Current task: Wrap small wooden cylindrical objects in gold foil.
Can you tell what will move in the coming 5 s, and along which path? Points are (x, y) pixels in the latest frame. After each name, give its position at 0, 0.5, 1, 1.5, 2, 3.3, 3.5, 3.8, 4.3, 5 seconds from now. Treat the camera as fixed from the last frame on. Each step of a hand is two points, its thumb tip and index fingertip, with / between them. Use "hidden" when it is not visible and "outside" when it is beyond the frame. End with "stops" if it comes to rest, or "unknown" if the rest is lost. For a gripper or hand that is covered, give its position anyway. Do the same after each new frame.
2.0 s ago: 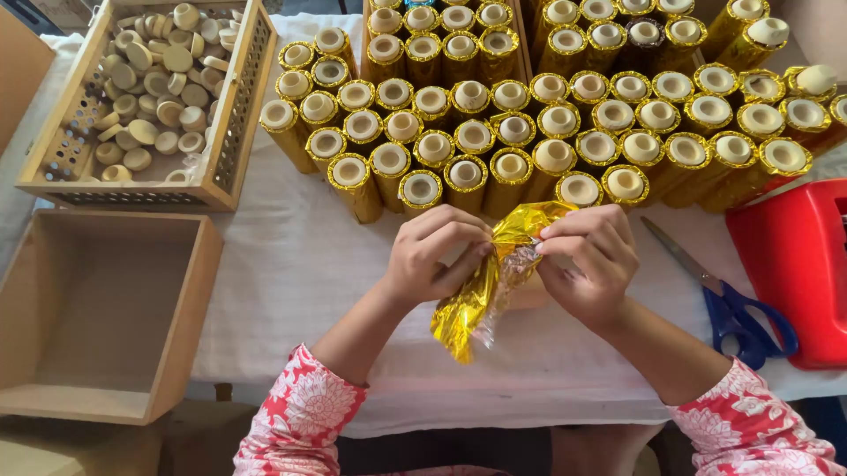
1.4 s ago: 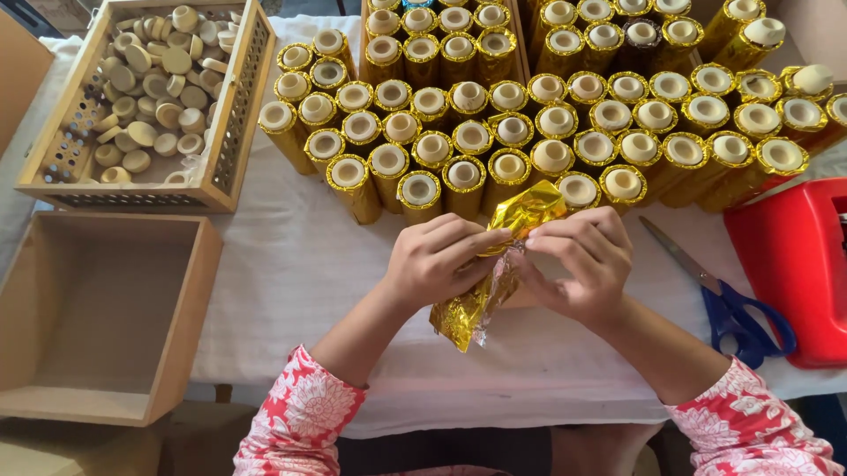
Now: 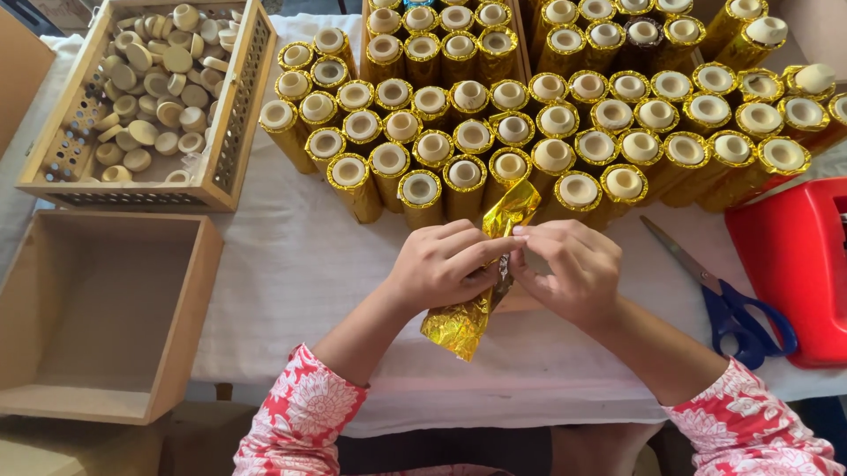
gold foil sheet with silver backing: (487, 274) (495, 277) (509, 252) (511, 249) (531, 295) (510, 215) (536, 252) (548, 283) (550, 272) (562, 287)
pale wooden cylinder: (519, 300) (519, 300) hidden hidden hidden (505, 341) (549, 419) (655, 437) (802, 323) (638, 345)
left hand: (496, 259)/(516, 238) (504, 266)/(513, 246) (440, 225)/(442, 203) (452, 238)/(433, 196) (484, 327)/(493, 235) (464, 248)/(442, 256) (494, 264)/(497, 267) (503, 280)/(505, 281) (528, 314)/(521, 316) (502, 271)/(536, 259)
right hand: (514, 242)/(529, 239) (522, 240)/(553, 251) (578, 206)/(599, 206) (584, 195)/(594, 197) (553, 210)/(559, 209) (536, 364)/(474, 333) (576, 420)/(507, 399) (713, 471)/(633, 469) outside/(820, 270) (632, 378)/(618, 310)

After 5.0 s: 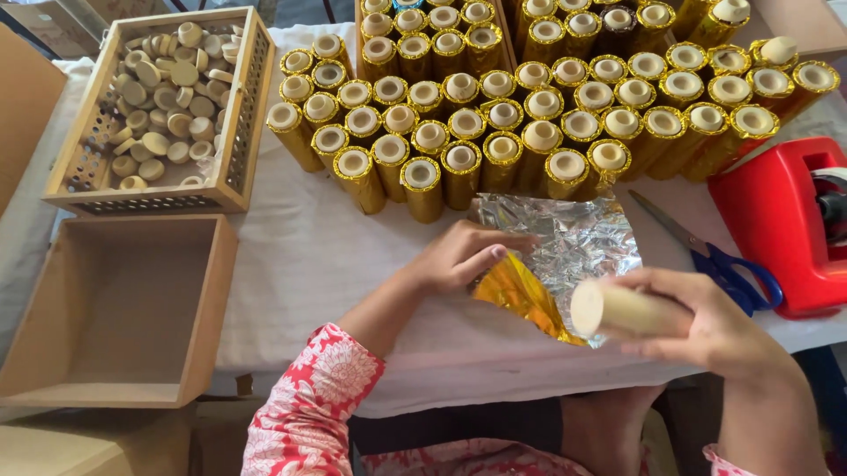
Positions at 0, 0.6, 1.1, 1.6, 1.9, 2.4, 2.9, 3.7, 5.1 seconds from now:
gold foil sheet with silver backing: (559, 262) (568, 273) (571, 255) (572, 256) (565, 254) (576, 265) (555, 257) (559, 261) (553, 268)
pale wooden cylinder: (633, 312) (680, 292) (561, 292) (536, 307) (526, 307) (521, 312) (519, 314) stops
left hand: (503, 250)/(533, 239) (511, 328)/(532, 257) (514, 333)/(538, 228) (488, 292)/(527, 239) (500, 266)/(516, 237) (487, 363)/(491, 294) (481, 349)/(492, 297) (480, 335)/(486, 290) (484, 346)/(477, 288)
right hand: (629, 344)/(613, 283) (665, 335)/(664, 270) (560, 313)/(560, 262) (529, 333)/(533, 284) (521, 328)/(528, 286) (519, 332)/(535, 291) (521, 326)/(536, 293) (526, 311)/(536, 292) (543, 330)/(546, 296)

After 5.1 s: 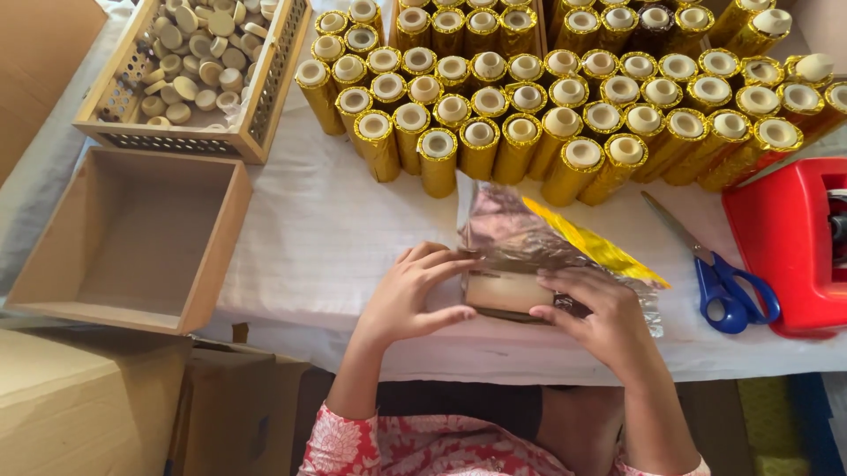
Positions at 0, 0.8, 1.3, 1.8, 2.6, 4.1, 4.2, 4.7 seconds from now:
gold foil sheet with silver backing: (553, 251) (569, 260) (559, 269) (552, 270) (557, 261) (567, 289) (570, 285) (562, 270)
left hand: (475, 317)/(477, 261) (472, 306)/(466, 266) (467, 301)/(463, 271) (464, 290)/(460, 276) (466, 304)/(478, 274) (474, 297)/(479, 263) (474, 295)/(480, 261) (472, 288)/(479, 258)
right hand: (535, 311)/(543, 279) (531, 325)/(543, 276) (536, 315)/(550, 291) (534, 317)/(539, 288) (538, 305)/(546, 285) (645, 268)/(669, 253) (670, 266)/(686, 257) (522, 319)/(525, 304)

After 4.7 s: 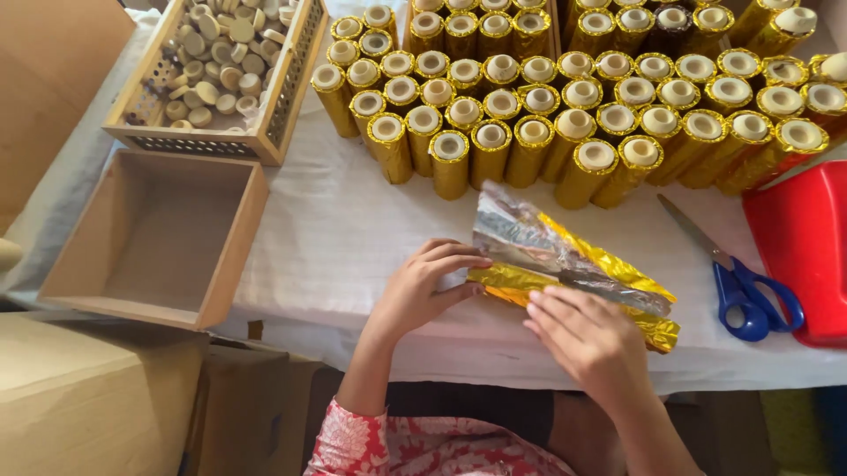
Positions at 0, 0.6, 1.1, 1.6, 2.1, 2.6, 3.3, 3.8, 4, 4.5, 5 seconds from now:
gold foil sheet with silver backing: (572, 275) (573, 268) (568, 268) (559, 271) (558, 273) (556, 272) (556, 267) (563, 267) (564, 269) (559, 295) (560, 295)
left hand: (481, 291)/(488, 261) (481, 290)/(487, 257) (481, 299)/(487, 254) (482, 301)/(477, 266) (484, 296)/(472, 263) (487, 286)/(465, 238) (478, 290)/(478, 250) (478, 287)/(479, 243) (478, 287)/(476, 245) (474, 300)/(472, 266) (480, 288)/(466, 266)
right hand: (531, 324)/(533, 308) (528, 314)/(531, 266) (530, 307)/(528, 263) (524, 314)/(522, 260) (527, 311)/(526, 266) (522, 301)/(528, 265) (530, 276)/(537, 252) (537, 297)/(542, 259) (538, 294)/(540, 262) (533, 316)/(537, 281) (533, 317)/(541, 278)

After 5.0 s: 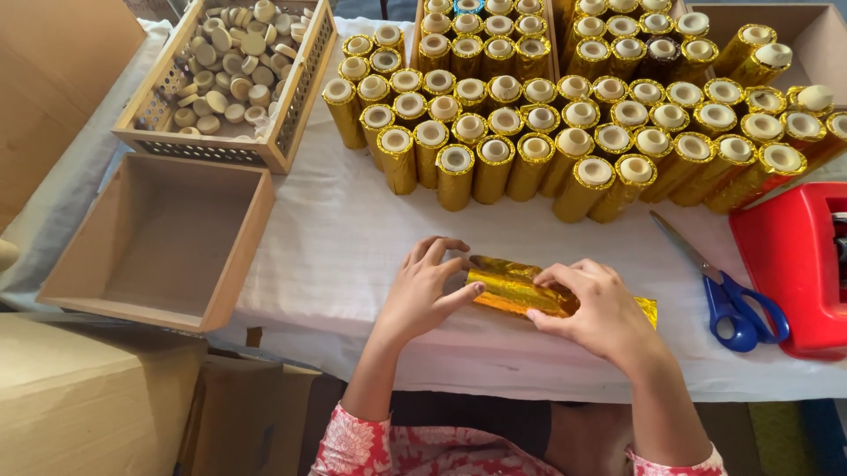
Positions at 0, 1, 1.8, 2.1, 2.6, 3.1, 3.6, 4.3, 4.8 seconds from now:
gold foil sheet with silver backing: (559, 296) (561, 276) (563, 291) (558, 281) (561, 272) (563, 270) (558, 247) stops
left hand: (481, 289)/(467, 268) (488, 278)/(478, 247) (489, 310)/(494, 242) (488, 301)/(492, 255) (487, 288)/(494, 248) (482, 288)/(490, 237) (485, 282)/(484, 239) (483, 276)/(483, 241) (484, 282)/(477, 233)
right hand: (532, 318)/(540, 281) (530, 287)/(542, 261) (539, 310)/(541, 271) (539, 305)/(542, 265) (541, 274)/(553, 252) (522, 293)/(534, 257) (528, 286)/(529, 257) (522, 293)/(531, 264) (518, 301)/(542, 297)

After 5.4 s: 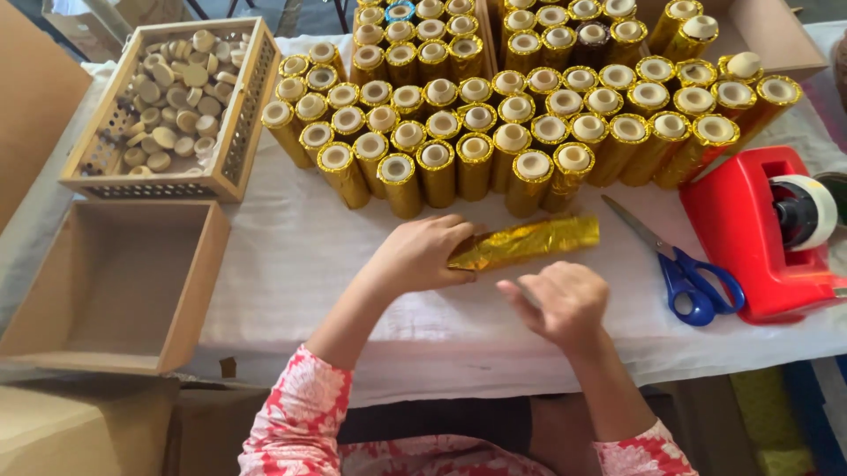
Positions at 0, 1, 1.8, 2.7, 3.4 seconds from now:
gold foil sheet with silver backing: (520, 245) (492, 249) (489, 252) stops
left hand: (474, 280)/(485, 228) (441, 268)/(461, 230) (442, 273)/(461, 230) (438, 239)/(447, 235) (437, 221)/(426, 224)
right hand: (497, 284)/(525, 289) (554, 279)/(572, 255) (572, 254)/(584, 233) (577, 256)/(586, 239) outside

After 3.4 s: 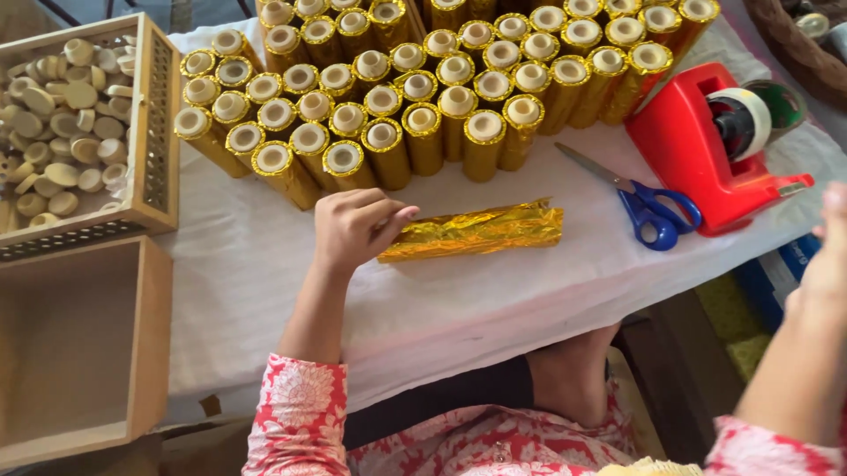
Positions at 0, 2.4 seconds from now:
right hand: (841, 198)/(834, 195) (792, 224)/(795, 235)

